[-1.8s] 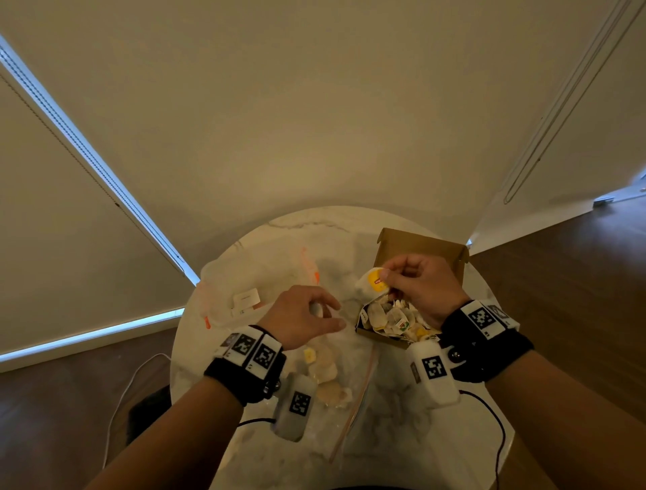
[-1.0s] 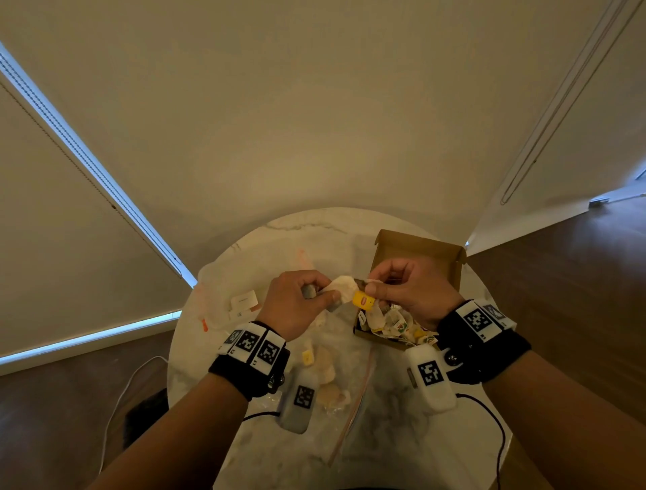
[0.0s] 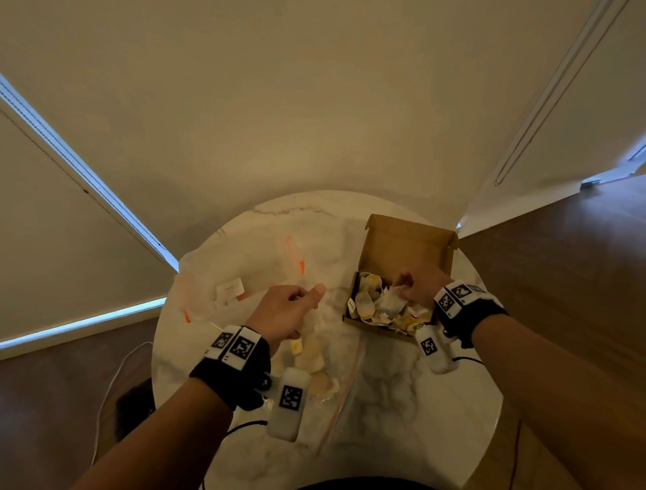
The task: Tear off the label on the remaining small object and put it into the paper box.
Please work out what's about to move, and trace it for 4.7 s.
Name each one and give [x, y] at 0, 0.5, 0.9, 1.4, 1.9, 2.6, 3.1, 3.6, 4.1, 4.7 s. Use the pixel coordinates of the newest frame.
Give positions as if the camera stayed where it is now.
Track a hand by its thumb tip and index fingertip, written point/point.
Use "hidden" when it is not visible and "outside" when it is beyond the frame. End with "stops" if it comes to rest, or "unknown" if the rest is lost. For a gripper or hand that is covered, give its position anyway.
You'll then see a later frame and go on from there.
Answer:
white tea bag with yellow label: hidden [314, 296] [306, 282] [317, 290] [318, 302] [316, 259] [326, 272] [327, 307] stops
left hand: [321, 283]/[314, 311] [300, 293]/[309, 278] [300, 284]/[302, 273] [310, 285]/[310, 284] [315, 290]/[313, 294] [301, 247]/[302, 250] [309, 259]/[310, 264] [314, 290]/[316, 296] [315, 287]/[316, 292] [320, 288]/[322, 292]
right hand: [398, 289]/[394, 289] [332, 288]/[333, 293] [318, 287]/[323, 287] [317, 284]/[316, 282] [325, 286]/[328, 298] [332, 336]/[317, 333] [331, 311]/[330, 307] [326, 268]/[320, 255] [336, 296]/[330, 285] [335, 294]/[334, 293]

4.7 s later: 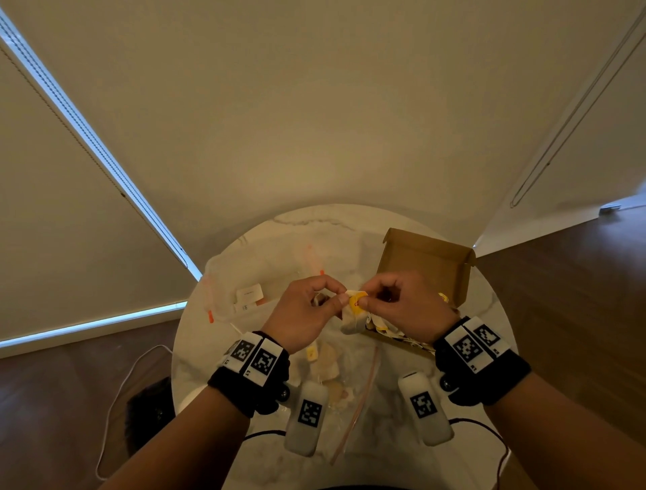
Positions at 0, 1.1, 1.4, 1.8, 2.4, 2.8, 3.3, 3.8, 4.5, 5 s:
white tea bag with yellow label: [353, 311] [343, 304] [342, 304] [347, 302] [349, 298] [362, 293] [431, 313] hidden hidden hidden
clear plastic zip bag: [335, 384] [335, 384] [335, 384] [335, 384] [335, 384] [335, 384] [335, 384] [335, 384] [319, 412] [328, 403]
bunch of tan tea bags with yellow labels: [328, 372] [328, 372] [328, 372] [328, 372] [328, 372] [328, 372] [328, 372] [328, 372] [322, 384] [329, 383]
left hand: [345, 292]/[346, 296] [325, 289]/[333, 282] [330, 288]/[337, 277] [333, 288]/[340, 286] [354, 314]/[352, 295] [368, 311]/[358, 290] [323, 332]/[324, 327] [266, 377]/[260, 359] [266, 409]/[264, 411] [276, 380]/[280, 379]
right hand: [359, 299]/[358, 298] [359, 304]/[359, 303] [352, 303]/[351, 301] [354, 297]/[352, 296] [362, 291]/[359, 287] [372, 286]/[374, 284] [430, 307]/[431, 306] [401, 363]/[403, 376] [376, 396]/[374, 389] [383, 395]/[381, 390]

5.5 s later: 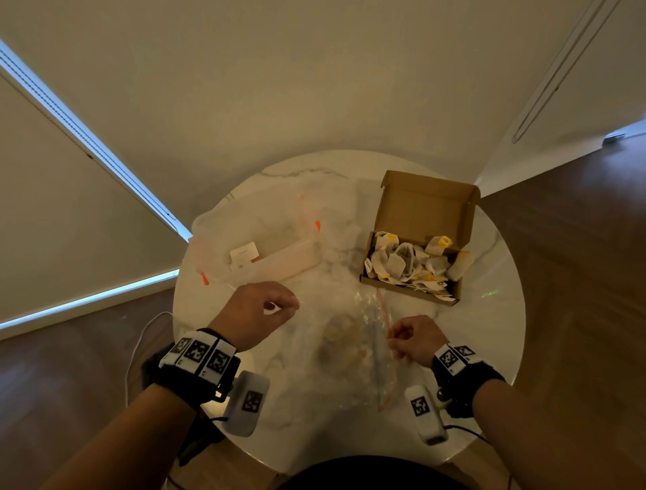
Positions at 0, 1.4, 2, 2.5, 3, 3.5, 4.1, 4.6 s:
clear plastic zip bag: [341, 346] [316, 322] [334, 330] [342, 340] stops
tea bags with white and red label: hidden hidden [373, 288] [376, 250] [368, 261] [355, 263] [355, 258] [350, 259]
left hand: [292, 309]/[299, 307] [332, 325]/[341, 320] [333, 317]/[336, 307] [378, 319]/[382, 289] [362, 270]/[365, 259] [355, 267]/[361, 259] [349, 262]/[354, 252] [342, 252]/[343, 239]
right hand: [390, 344]/[389, 340] [356, 337]/[346, 324] [383, 289]/[374, 292] [384, 261]/[371, 253] [371, 270]/[367, 262] [370, 253]/[371, 252] [370, 246]/[371, 244] [368, 263]/[371, 255]

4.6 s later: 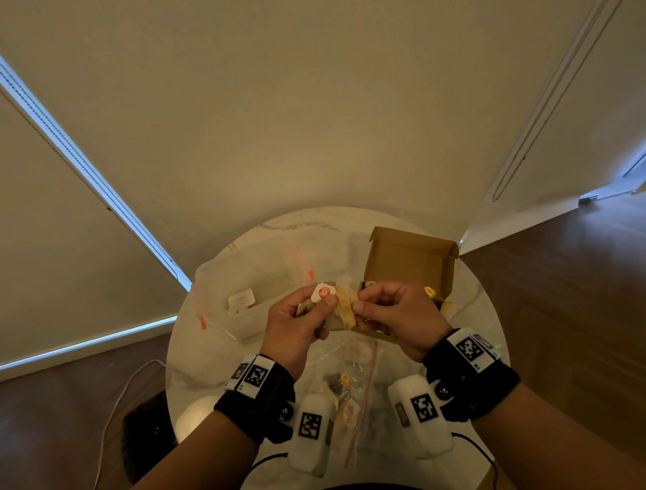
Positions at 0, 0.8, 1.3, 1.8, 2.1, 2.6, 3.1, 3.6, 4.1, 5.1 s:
clear plastic zip bag: [337, 386] [337, 386] [337, 386] [337, 386] [337, 386] [337, 386] [337, 386] [337, 386] [318, 377] [321, 365]
tea bags with white and red label: [338, 305] [342, 328] [347, 320] [363, 311] [362, 311] [350, 321] [424, 284] [423, 297] hidden hidden
bunch of tan tea bags with yellow labels: [342, 397] [342, 397] [342, 397] [342, 397] [342, 397] [342, 397] [342, 397] [342, 397] [340, 384] [342, 383]
left hand: [332, 298]/[333, 288] [325, 303]/[326, 301] [333, 307]/[341, 307] [311, 313]/[320, 297] [319, 313]/[330, 309] [347, 314]/[344, 307] [326, 329]/[330, 330] [320, 354]/[324, 354] [360, 426]/[373, 396] [330, 376]/[338, 363]
right hand: [354, 309]/[356, 302] [356, 317]/[351, 316] [351, 305]/[344, 289] [371, 297]/[371, 293] [371, 296]/[372, 294] [354, 303]/[351, 306] [426, 276]/[429, 273] [424, 284]/[424, 281] [398, 400]/[396, 403] [376, 349]/[371, 347]

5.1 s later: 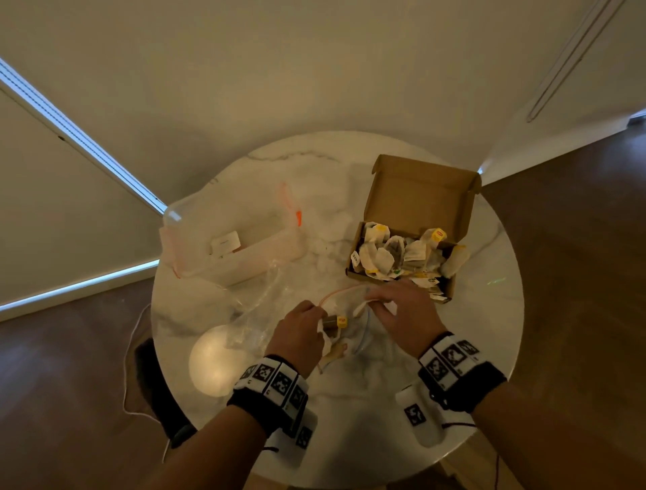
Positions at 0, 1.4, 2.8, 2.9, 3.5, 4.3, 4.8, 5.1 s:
clear plastic zip bag: [308, 318] [310, 346] [317, 354] [326, 350] [330, 368] stops
bunch of tan tea bags with yellow labels: [333, 335] [312, 355] [336, 339] [356, 301] [355, 286] [317, 290] [309, 288] [304, 286]
left hand: [319, 329]/[329, 314] [304, 316]/[321, 316] [292, 326]/[284, 342] [296, 325]/[288, 340] [305, 297]/[304, 296] [324, 311]/[323, 281] [318, 292]/[313, 289] [315, 287]/[311, 293]
right hand: [372, 302]/[366, 299] [367, 309]/[366, 314] [342, 346]/[329, 323] [349, 314]/[344, 289] [347, 292]/[345, 268] [322, 300]/[322, 289] [331, 274]/[325, 289] [323, 285]/[317, 286]

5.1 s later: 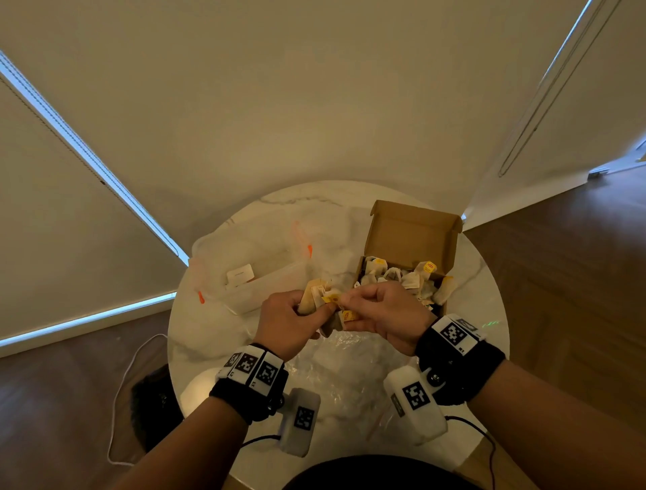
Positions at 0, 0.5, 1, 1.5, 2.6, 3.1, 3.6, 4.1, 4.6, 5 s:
bunch of tan tea bags with yellow labels: [323, 303] [317, 294] [317, 294] [322, 296] [325, 293] [326, 293] [331, 291] [334, 287] [328, 281] [339, 289]
left hand: [333, 303]/[330, 308] [323, 290]/[323, 290] [319, 292]/[321, 290] [325, 296]/[329, 291] [335, 299]/[328, 279] [338, 302]/[334, 279] [340, 301]/[327, 265] [338, 294]/[339, 281] [329, 272]/[338, 278] [327, 298]/[333, 280]
right hand: [341, 300]/[335, 302] [347, 311]/[349, 302] [369, 273]/[355, 282] [346, 270]/[337, 261] [335, 277]/[335, 267] [336, 273]/[332, 259] [339, 272]/[342, 269] [340, 261]/[344, 261] [337, 268]/[342, 271] [364, 245]/[363, 238]

